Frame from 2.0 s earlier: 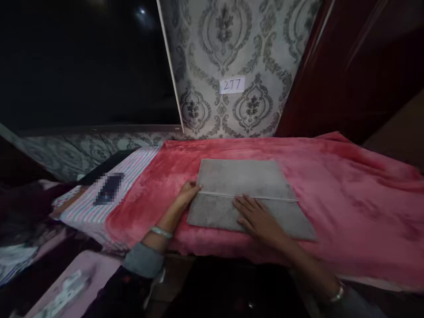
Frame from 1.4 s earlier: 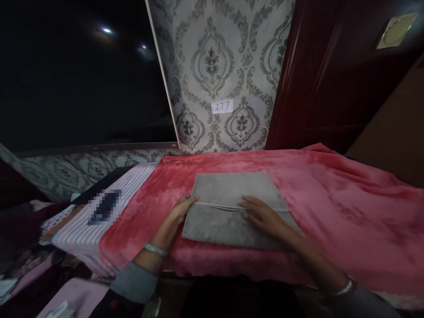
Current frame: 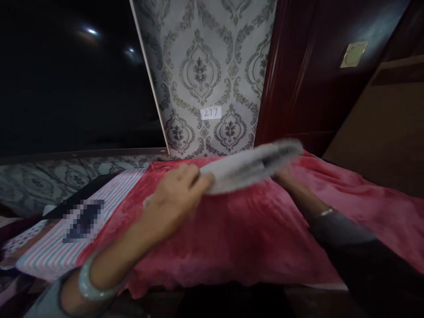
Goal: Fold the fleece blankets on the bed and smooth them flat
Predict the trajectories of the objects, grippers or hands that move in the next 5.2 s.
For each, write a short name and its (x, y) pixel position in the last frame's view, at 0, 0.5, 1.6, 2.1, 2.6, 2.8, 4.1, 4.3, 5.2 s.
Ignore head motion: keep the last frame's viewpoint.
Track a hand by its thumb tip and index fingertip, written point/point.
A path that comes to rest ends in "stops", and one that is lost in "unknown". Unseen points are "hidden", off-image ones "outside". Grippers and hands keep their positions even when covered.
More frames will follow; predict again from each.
folded grey fleece blanket: (232, 171) (231, 218) (206, 175) (214, 190) (218, 199) (220, 205) stops
left hand: (202, 188)/(211, 181) (216, 264)/(231, 255) (184, 126)/(187, 127) (203, 215)/(209, 212) (208, 232)/(215, 229) (214, 243)/(220, 238) (213, 236)/(215, 222) (221, 252)/(226, 237) (230, 248)/(230, 239)
right hand: (258, 156)/(257, 153) (272, 203)/(265, 197) (251, 159)/(244, 161) (245, 178)/(243, 173) (246, 197)/(244, 189) (253, 203)/(248, 193) (227, 222)/(222, 209) (218, 226)/(207, 218) (210, 189)/(206, 182)

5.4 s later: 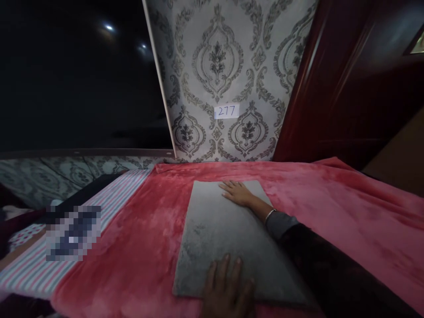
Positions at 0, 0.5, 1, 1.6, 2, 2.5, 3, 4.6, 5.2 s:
folded grey fleece blanket: (232, 230) (232, 230) (232, 230) (232, 230) (232, 230) (232, 230) (232, 230) (240, 238) (238, 240)
left hand: (252, 296)/(252, 282) (235, 289)/(239, 279) (234, 284)/(235, 275) outside/(279, 286) outside/(282, 292) (225, 262)/(218, 230) (201, 257)/(200, 234) (189, 254)/(186, 236) (188, 255)/(186, 237)
right hand: (222, 194)/(219, 185) (192, 223)/(186, 208) (193, 196)/(192, 186) (247, 203)/(243, 192) (249, 210)/(245, 197) (240, 270)/(230, 243) (267, 282)/(256, 252) (290, 305)/(283, 275) unknown

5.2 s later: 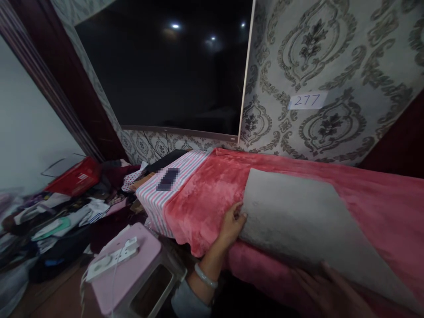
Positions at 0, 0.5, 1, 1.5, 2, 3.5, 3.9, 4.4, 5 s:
folded grey fleece blanket: (299, 219) (299, 219) (296, 213) (297, 208) (301, 210) (306, 209) stops
left hand: (248, 214)/(244, 203) (248, 214)/(244, 203) (249, 210)/(242, 200) (251, 209)/(242, 198) (251, 208)/(244, 198) (306, 237)/(303, 217) (300, 244)/(299, 221) (296, 231)/(297, 214) (268, 219)/(259, 199)

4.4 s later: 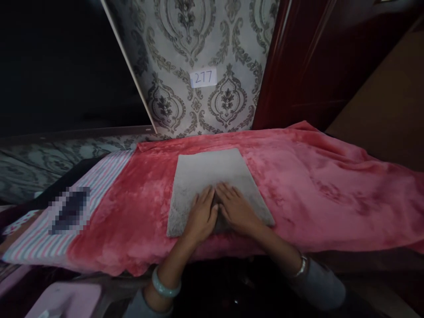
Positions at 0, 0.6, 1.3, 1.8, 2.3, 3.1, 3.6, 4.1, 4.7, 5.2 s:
left hand: (215, 207)/(215, 191) (197, 205)/(188, 190) (236, 234)/(227, 204) (233, 231)/(231, 206) (208, 206)/(212, 192) (185, 193)/(186, 189) (183, 191)/(184, 186) (188, 193)/(184, 186) (188, 187)/(184, 184) (187, 183)/(181, 180)
right hand: (223, 205)/(216, 189) (215, 212)/(209, 197) (221, 198)/(211, 188) (231, 194)/(226, 179) (212, 212)/(207, 197) (206, 224)/(198, 208) stops

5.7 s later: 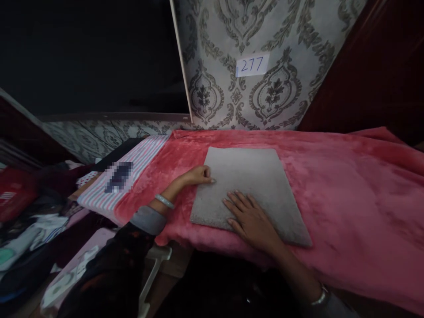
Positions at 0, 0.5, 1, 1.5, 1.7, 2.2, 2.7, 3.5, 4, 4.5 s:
left hand: (213, 181)/(206, 176) (210, 185)/(207, 177) (207, 184)/(205, 177) (203, 182)/(203, 176) (202, 192)/(199, 188) (203, 200)/(198, 194) (205, 191)/(200, 186) (206, 181)/(198, 186) (203, 178)/(202, 183) (221, 207)/(222, 188)

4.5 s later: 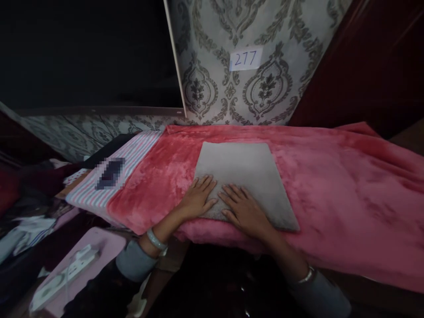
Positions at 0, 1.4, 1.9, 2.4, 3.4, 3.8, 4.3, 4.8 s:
left hand: (215, 200)/(216, 182) (243, 222)/(250, 209) stops
right hand: (223, 211)/(217, 195) (257, 197)/(250, 196) (246, 185)/(238, 181) (245, 186)/(237, 182) (250, 188)/(241, 183) (254, 186)/(246, 179) (249, 187)/(240, 182) (248, 186)/(242, 178)

